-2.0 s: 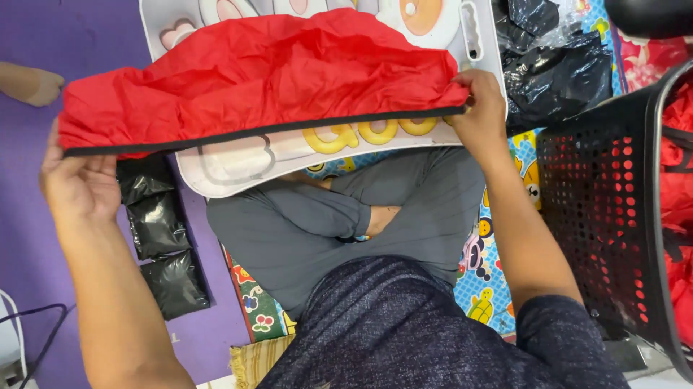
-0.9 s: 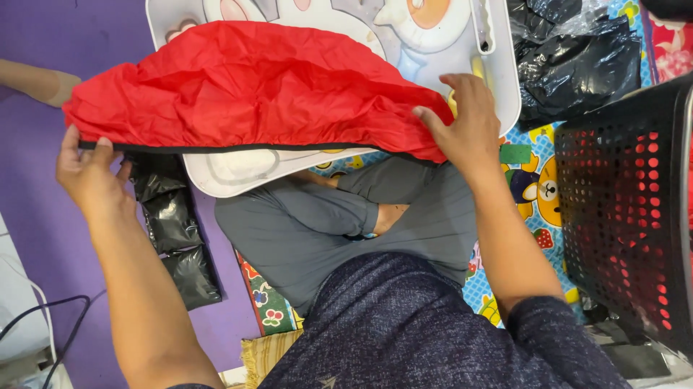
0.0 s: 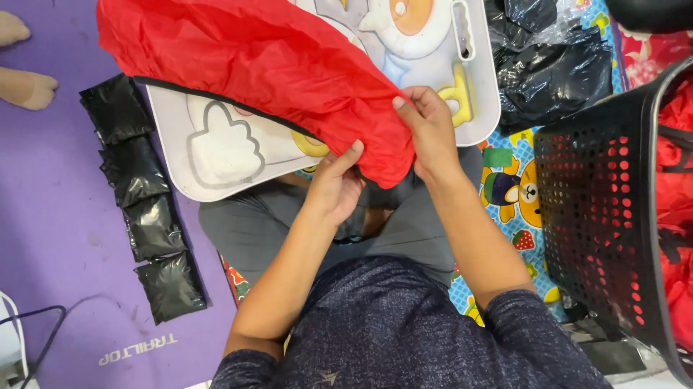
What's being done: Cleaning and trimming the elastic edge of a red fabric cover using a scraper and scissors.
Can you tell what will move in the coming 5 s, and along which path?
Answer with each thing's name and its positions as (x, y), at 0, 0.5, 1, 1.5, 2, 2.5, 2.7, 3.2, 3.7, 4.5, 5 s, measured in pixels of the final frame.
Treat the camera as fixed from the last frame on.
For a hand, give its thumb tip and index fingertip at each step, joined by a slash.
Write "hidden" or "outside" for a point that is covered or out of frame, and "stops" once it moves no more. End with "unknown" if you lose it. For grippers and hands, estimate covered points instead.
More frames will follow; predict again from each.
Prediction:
red fabric cover with black elastic edge: (265, 63) (275, 59) (276, 56) (274, 52) (267, 54) (268, 49) (272, 48) (270, 32) (276, 44) (273, 41) (272, 37)
left hand: (359, 145)/(357, 132) (353, 132)/(343, 128) (336, 109)/(332, 112) (335, 90)/(324, 94) (302, 95)/(268, 100) (347, 121)/(348, 97) (313, 99)/(318, 82) (282, 75)/(285, 67) (268, 92)/(283, 85) (357, 96)/(303, 76) (357, 96)/(300, 73)
right hand: (394, 100)/(397, 97) (417, 93)/(427, 81) (409, 122)/(447, 76) (394, 128)/(401, 113) (389, 142)/(382, 142) (411, 143)/(403, 139) (427, 133)/(419, 129) (450, 124)/(439, 112) (451, 119)/(445, 115) (405, 91)/(385, 74) (364, 55)/(353, 26)

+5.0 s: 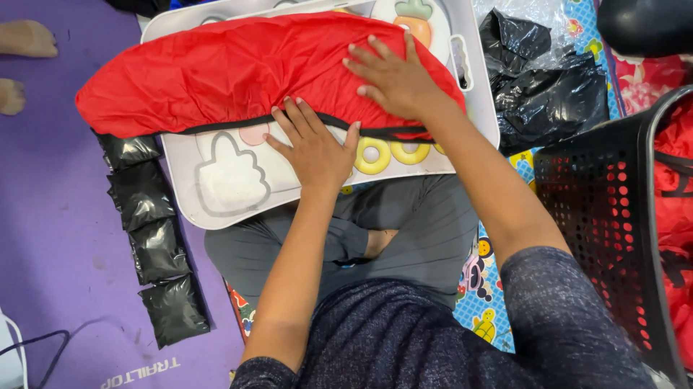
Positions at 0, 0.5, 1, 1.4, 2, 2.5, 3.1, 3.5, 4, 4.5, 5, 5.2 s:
red fabric cover with black elastic edge: (271, 70) (275, 72) (278, 69) (274, 72) (274, 74) (337, 91) (337, 101) (345, 98) (333, 99) (322, 85) (317, 90) (305, 89)
left hand: (355, 124)/(299, 103) (354, 119)/(300, 100) (356, 122)/(342, 88) (397, 138)/(357, 90) (386, 132)/(357, 88) (204, 110)/(177, 91) (290, 84)/(271, 68) (296, 43)/(282, 42) (337, 42)/(325, 33) (226, 138)/(224, 131) (206, 106)/(205, 109) (203, 134)/(200, 136)
right hand: (361, 86)/(349, 58) (423, 145)/(419, 115) (438, 151)/(428, 145) (442, 147)/(428, 136) (397, 148)/(391, 109) (443, 139)/(428, 118) (357, 170)/(349, 147) (361, 170)/(352, 147) (363, 169)/(355, 145) (376, 142)/(360, 124) (326, 173)/(319, 144) (326, 170)/(318, 141)

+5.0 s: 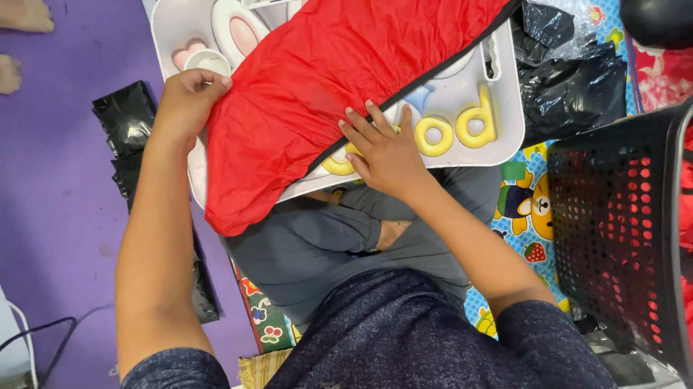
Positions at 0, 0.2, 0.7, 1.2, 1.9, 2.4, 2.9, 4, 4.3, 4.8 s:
red fabric cover with black elastic edge: (341, 67) (329, 65) (325, 77) (323, 73) (331, 59) (343, 59) (333, 27) (323, 93) (323, 90) (304, 74)
left hand: (227, 81)/(226, 85) (223, 110)/(220, 112) (205, 163)/(213, 165) (214, 189)/(224, 184) (256, 194)/(244, 174) (222, 123)/(222, 130) (233, 30)/(220, 36) (156, 179)/(146, 159) (163, 143)/(145, 130) (371, 133)/(341, 96)
right hand: (347, 154)/(341, 123) (347, 150)/(341, 121) (352, 146)/(344, 116) (354, 129)/(355, 95) (289, 198)/(288, 170) (279, 189)/(282, 179) (284, 189)/(286, 180) (403, 95)/(407, 63) (408, 101)/(420, 66) (516, 108)/(517, 87)

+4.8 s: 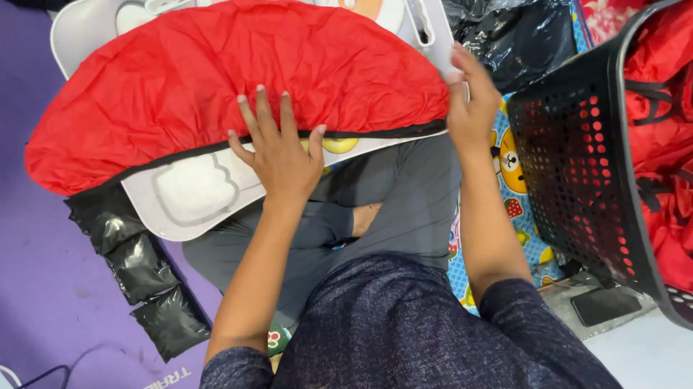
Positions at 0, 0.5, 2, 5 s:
red fabric cover with black elastic edge: (240, 78) (249, 70) (227, 68) hidden
small green scraper: (473, 140) (478, 140) (281, 36) hidden
left hand: (320, 126)/(283, 94) (329, 137)/(296, 102) (367, 147)/(324, 108) (300, 230)/(283, 216)
right hand: (454, 78)/(450, 57) (474, 145)/(470, 138) (275, 87)/(267, 83) unknown

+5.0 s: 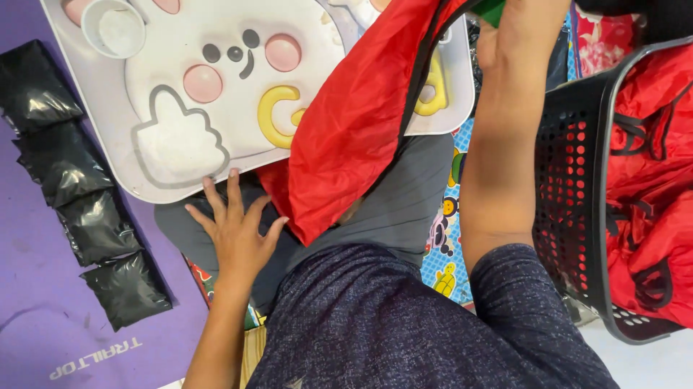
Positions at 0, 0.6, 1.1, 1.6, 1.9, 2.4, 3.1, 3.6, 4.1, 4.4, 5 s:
red fabric cover with black elastic edge: hidden (282, 98) (252, 20) (229, 33) (227, 29) (203, 29) (197, 33) (211, 30) (217, 28) (221, 29) (205, 34)
small green scraper: hidden hidden (476, 23) (469, 32) outside outside (432, 89) (427, 105) (461, 74) (429, 35) (413, 23)
left hand: (284, 215)/(268, 198) (106, 153)/(90, 131) outside (182, 91)/(157, 39) (263, 93)/(251, 42) (292, 73)/(293, 53) (311, 65)/(308, 37) (296, 72)/(299, 32) (373, 86)/(362, 39) stops

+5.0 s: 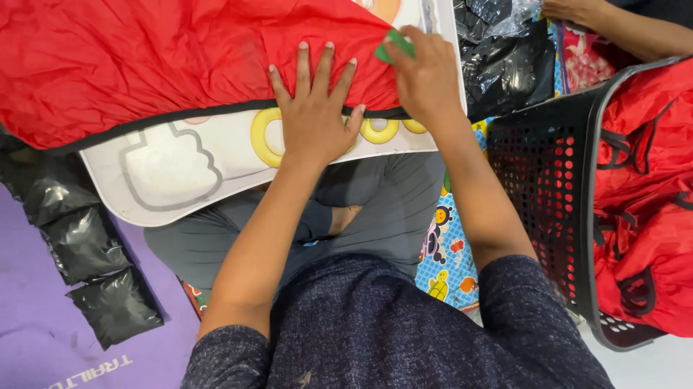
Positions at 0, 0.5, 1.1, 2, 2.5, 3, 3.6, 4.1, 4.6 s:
red fabric cover with black elastic edge: (195, 56) (191, 50) (209, 63) (258, 61) (242, 55) (249, 50) (242, 47) (241, 45) (261, 51)
small green scraper: (394, 46) (389, 78) (412, 91) (348, 73) (332, 53) (253, 65) (243, 31) (218, 69) (199, 26)
left hand: (359, 106)/(349, 59) (359, 102)/(339, 65) (293, 132)/(290, 96) (79, 146)/(65, 101) (34, 131)/(55, 123) (78, 134)/(82, 120) (85, 148)/(61, 131) (223, 120)/(196, 72) (243, 128)/(231, 86)
right hand: (403, 64)/(390, 42) (395, 91)/(382, 71) (417, 104)/(404, 84) (357, 86)/(341, 64) (341, 74)/(321, 45) (269, 84)/(237, 68) (255, 58)/(231, 38) (232, 85)/(217, 80) (218, 38)/(202, 30)

